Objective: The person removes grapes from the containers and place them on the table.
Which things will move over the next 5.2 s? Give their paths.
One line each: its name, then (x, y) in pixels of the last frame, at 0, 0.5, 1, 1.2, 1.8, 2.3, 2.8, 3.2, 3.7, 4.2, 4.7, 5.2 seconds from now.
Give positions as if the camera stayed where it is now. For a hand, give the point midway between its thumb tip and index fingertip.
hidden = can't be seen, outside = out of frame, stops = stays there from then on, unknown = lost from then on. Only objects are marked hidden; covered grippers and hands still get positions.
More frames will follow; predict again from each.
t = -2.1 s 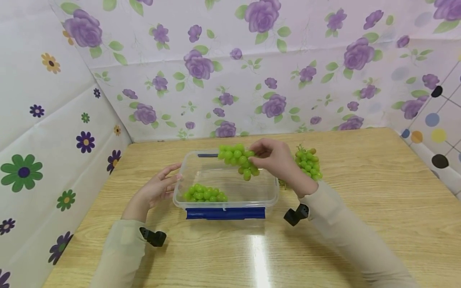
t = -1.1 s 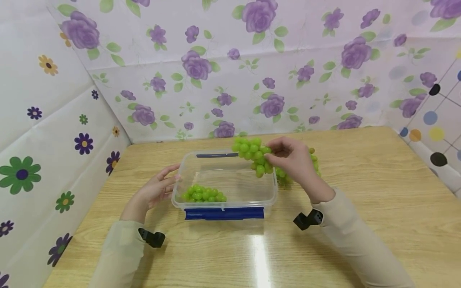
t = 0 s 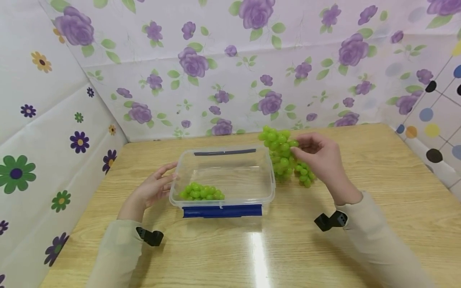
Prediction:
small bunch of green grapes: (279, 145) (292, 140) (304, 140) (310, 141) (327, 144) (332, 146) (335, 150) (334, 153) (334, 155) (332, 157) stops
right hand: (288, 145) (302, 142) (312, 141) (319, 141) (332, 143) (338, 146) (340, 150) (338, 152) (337, 154) (335, 155) stops

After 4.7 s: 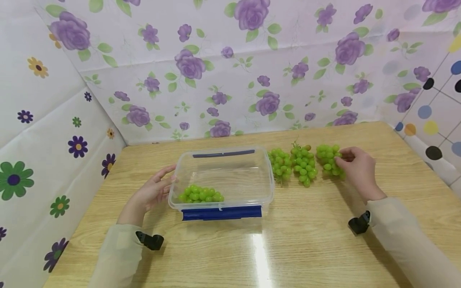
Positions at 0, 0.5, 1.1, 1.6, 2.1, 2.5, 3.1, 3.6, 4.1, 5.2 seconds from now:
right hand: (332, 154) (331, 154) (331, 155) (330, 155) (327, 154) (319, 152) (307, 147) (296, 148) (283, 152) (261, 171)

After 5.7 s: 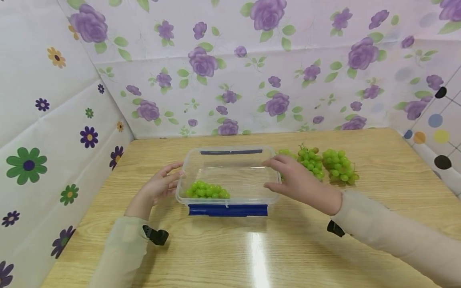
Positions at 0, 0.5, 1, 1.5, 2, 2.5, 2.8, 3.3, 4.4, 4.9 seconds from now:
right hand: (260, 175) (250, 177) (243, 176) (233, 175) (225, 176) (217, 179) (212, 179) (208, 178) (200, 185) (202, 188)

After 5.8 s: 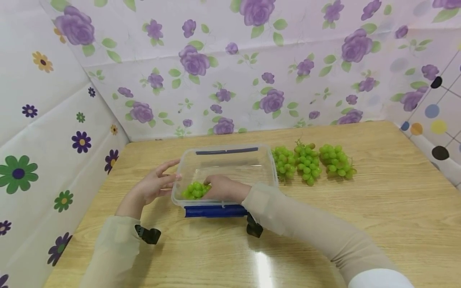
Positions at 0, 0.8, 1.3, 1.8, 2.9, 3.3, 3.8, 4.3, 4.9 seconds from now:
right hand: (199, 191) (203, 191) (208, 190) (207, 191) (204, 188) (204, 187) (206, 185) stops

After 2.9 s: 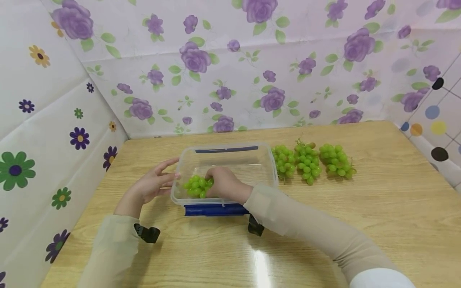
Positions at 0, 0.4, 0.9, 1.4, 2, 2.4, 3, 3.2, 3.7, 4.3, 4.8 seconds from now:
long tapered bunch of green grapes: (200, 186) (200, 184) (202, 185) (202, 185) (205, 182) (208, 178) (211, 177) (215, 176) (222, 175) (238, 175) (251, 173)
right hand: (204, 187) (203, 185) (206, 183) (205, 185) (208, 182) (211, 178) (216, 175) (218, 174) (227, 174) (243, 173) (255, 172)

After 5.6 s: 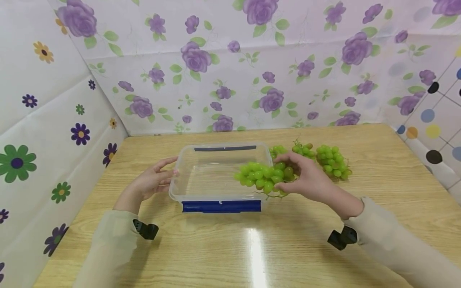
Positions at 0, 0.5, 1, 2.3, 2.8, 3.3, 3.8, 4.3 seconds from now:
long tapered bunch of green grapes: (265, 176) (279, 178) (289, 182) (309, 185) (308, 190) (307, 193) (309, 196) (310, 197)
right hand: (270, 174) (282, 175) (295, 180) (313, 183) (310, 186) (309, 189) (309, 192) (308, 194)

